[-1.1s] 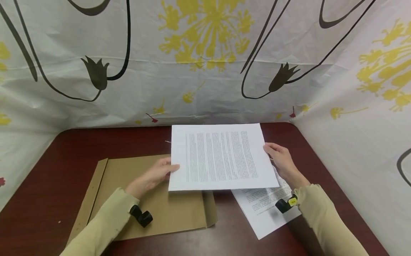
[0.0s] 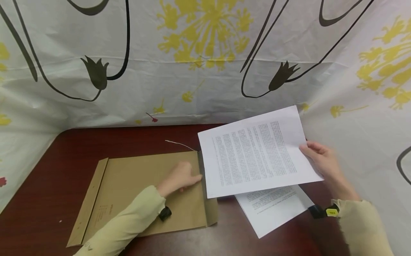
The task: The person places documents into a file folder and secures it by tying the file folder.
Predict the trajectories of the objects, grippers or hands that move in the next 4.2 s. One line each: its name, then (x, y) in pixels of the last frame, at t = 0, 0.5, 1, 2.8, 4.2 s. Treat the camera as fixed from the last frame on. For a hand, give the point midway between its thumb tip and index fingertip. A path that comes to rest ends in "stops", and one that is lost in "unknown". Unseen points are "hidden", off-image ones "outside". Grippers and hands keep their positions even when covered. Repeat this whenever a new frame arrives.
white printed document: (256, 153) (252, 160) (251, 166) hidden (246, 178)
left hand: (198, 180) (200, 181) (198, 177) (194, 174) (191, 174)
right hand: (303, 146) (297, 149) (296, 155) unknown

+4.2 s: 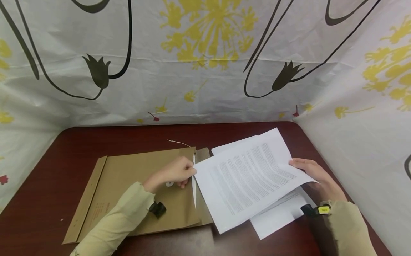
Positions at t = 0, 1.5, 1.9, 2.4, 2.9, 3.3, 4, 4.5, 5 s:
brown string-tie file folder: (143, 191) (146, 190) (147, 189) (147, 189) (148, 189) (149, 189) (151, 186) stops
white printed document: (249, 178) (220, 179) (210, 183) (208, 185) (207, 184) (208, 183) (206, 183) (203, 178) (202, 177)
left hand: (193, 175) (195, 174) (196, 174) (197, 175) (197, 175) (199, 176) (200, 173) stops
right hand: (291, 163) (262, 173) (251, 180) (241, 182) (231, 182) (231, 184) (218, 190) (206, 192) (200, 192)

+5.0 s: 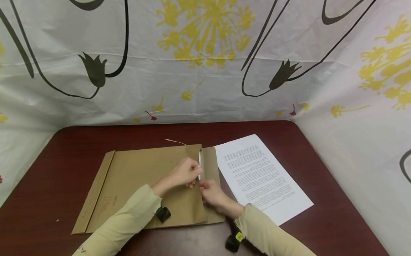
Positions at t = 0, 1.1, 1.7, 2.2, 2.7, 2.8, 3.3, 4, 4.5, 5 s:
white printed document: (258, 180) (258, 180) (258, 180) (258, 180) (253, 182) (253, 181) (258, 175) (254, 171) (235, 157) (230, 159)
left hand: (200, 174) (204, 172) (220, 149) (221, 150) (222, 148) (223, 149) (227, 139) (205, 152) (185, 159) (181, 181)
right hand: (198, 191) (273, 183) (295, 191) (301, 195) (302, 195) (301, 195) (307, 185) (301, 163) (279, 165) (276, 163)

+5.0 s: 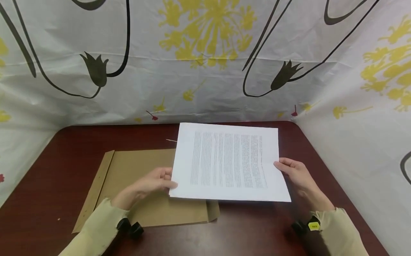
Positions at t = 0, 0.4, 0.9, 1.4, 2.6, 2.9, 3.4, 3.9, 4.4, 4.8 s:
white printed document: (229, 159) (226, 169) (217, 161) (217, 156) (225, 165) (227, 167) (229, 175) (228, 186) (220, 181) (211, 161)
left hand: (182, 181) (177, 178) (176, 174) (184, 176) (188, 189) (191, 198) (199, 213) (194, 170) (187, 166) (180, 161)
right hand: (277, 164) (273, 165) (270, 170) (257, 175) (262, 151) (261, 149) (258, 148) (252, 152) (253, 158) (267, 172)

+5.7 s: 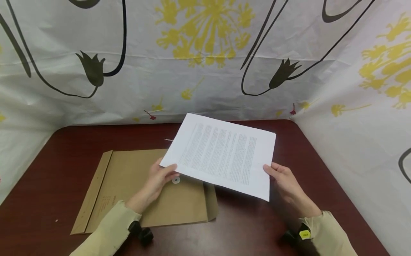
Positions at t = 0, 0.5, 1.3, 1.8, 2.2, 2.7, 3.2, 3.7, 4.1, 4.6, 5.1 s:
white printed document: (222, 153) (229, 155) (232, 161) (246, 160) (263, 163) (263, 167) (254, 171) (250, 166) (241, 170) (229, 176) (219, 178)
left hand: (180, 165) (181, 178) (185, 182) (194, 184) (200, 189) (202, 191) (199, 189) (197, 187) stops
right hand: (265, 167) (275, 161) (279, 161) (294, 158) (313, 160) (311, 160) (300, 157) (294, 158) (289, 162) (273, 171) (265, 174)

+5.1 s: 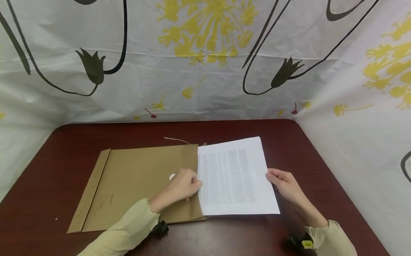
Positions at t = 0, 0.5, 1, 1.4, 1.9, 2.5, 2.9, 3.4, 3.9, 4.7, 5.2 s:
white printed document: (220, 178) (210, 179) (205, 179) (205, 179) (205, 180) (203, 178) (203, 177) (199, 175) hidden hidden hidden
left hand: (198, 185) (197, 185) (197, 185) (197, 186) (198, 186) (198, 186) (198, 185) (199, 185) (199, 185) (179, 167) (161, 146)
right hand: (267, 173) (254, 177) (238, 180) (229, 179) (221, 181) (212, 179) (213, 180) (206, 181) (203, 179) (209, 198) (191, 241)

